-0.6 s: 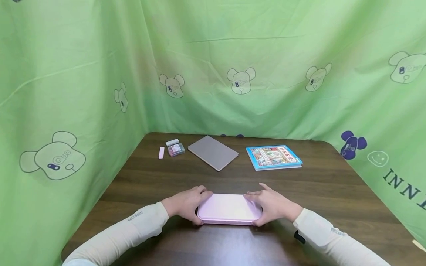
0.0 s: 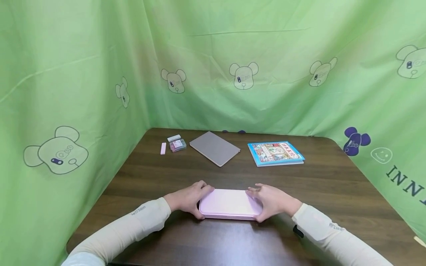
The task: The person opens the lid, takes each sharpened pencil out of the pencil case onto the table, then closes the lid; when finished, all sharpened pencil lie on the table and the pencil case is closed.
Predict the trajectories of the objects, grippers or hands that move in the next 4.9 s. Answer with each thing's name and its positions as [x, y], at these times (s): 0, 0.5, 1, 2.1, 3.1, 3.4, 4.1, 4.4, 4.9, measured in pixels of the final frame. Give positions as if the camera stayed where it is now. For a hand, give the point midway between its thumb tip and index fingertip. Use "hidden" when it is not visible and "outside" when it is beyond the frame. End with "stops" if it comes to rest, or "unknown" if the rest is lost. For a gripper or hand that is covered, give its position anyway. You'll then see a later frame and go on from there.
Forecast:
pink pencil case: [230, 203] [230, 204] [231, 206] [232, 193] stops
left hand: [212, 206] [213, 206] [212, 205] [208, 196] [209, 202] stops
right hand: [253, 207] [253, 208] [254, 207] [255, 170] [268, 169] [261, 187] [252, 207] stops

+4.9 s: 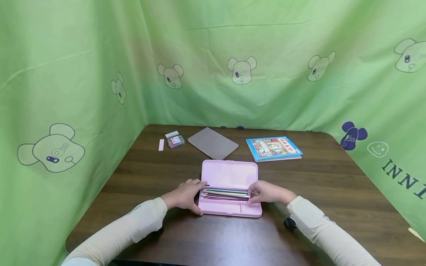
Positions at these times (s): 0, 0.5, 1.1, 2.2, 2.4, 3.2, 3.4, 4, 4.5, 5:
dark blue pencil: hidden hidden [233, 188] [290, 187] [294, 185] [290, 187] [288, 186] [293, 195] stops
right hand: [252, 203] [255, 201] [261, 191] [303, 183] [313, 184] [310, 191] [310, 190] [288, 187] [259, 193] [251, 200]

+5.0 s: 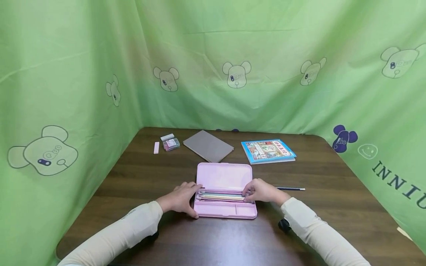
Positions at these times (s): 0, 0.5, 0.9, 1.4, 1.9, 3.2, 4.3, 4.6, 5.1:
yellow pencil: hidden hidden [225, 193] [237, 181] [252, 180] [282, 189] [294, 188] stops
right hand: [246, 201] [246, 202] [248, 196] [263, 187] [276, 185] [307, 194] [284, 187] [272, 188] [254, 193]

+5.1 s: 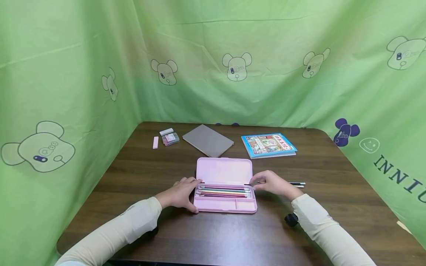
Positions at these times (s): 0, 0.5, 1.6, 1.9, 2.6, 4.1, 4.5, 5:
orange-yellow pencil: hidden hidden [228, 184] [239, 181] [271, 186] [290, 189] stops
right hand: [254, 189] [247, 196] [254, 188] [266, 185] [297, 187] [293, 185] [277, 186] [253, 192]

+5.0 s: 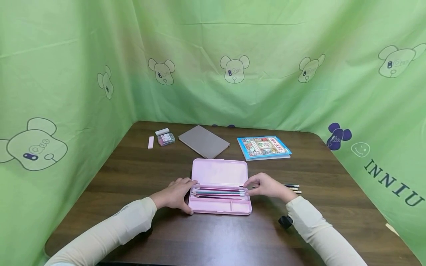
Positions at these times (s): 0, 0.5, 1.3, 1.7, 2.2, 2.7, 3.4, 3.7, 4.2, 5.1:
pink-red pencil: hidden hidden [233, 185] [256, 180] [274, 186] [278, 196] [279, 200] stops
right hand: [248, 194] [244, 199] [256, 190] [280, 186] [300, 192] [303, 197] [293, 190] [279, 187] [250, 194] [245, 197]

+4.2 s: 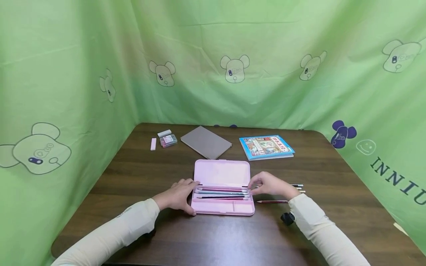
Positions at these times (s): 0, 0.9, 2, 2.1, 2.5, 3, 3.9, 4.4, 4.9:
black pencil: [222, 197] [223, 195] [259, 184] [263, 184] [276, 188] [279, 192] [289, 190] stops
right hand: [253, 194] [247, 197] [283, 187] [288, 188] [303, 193] [306, 196] [271, 186] [247, 196] [244, 199]

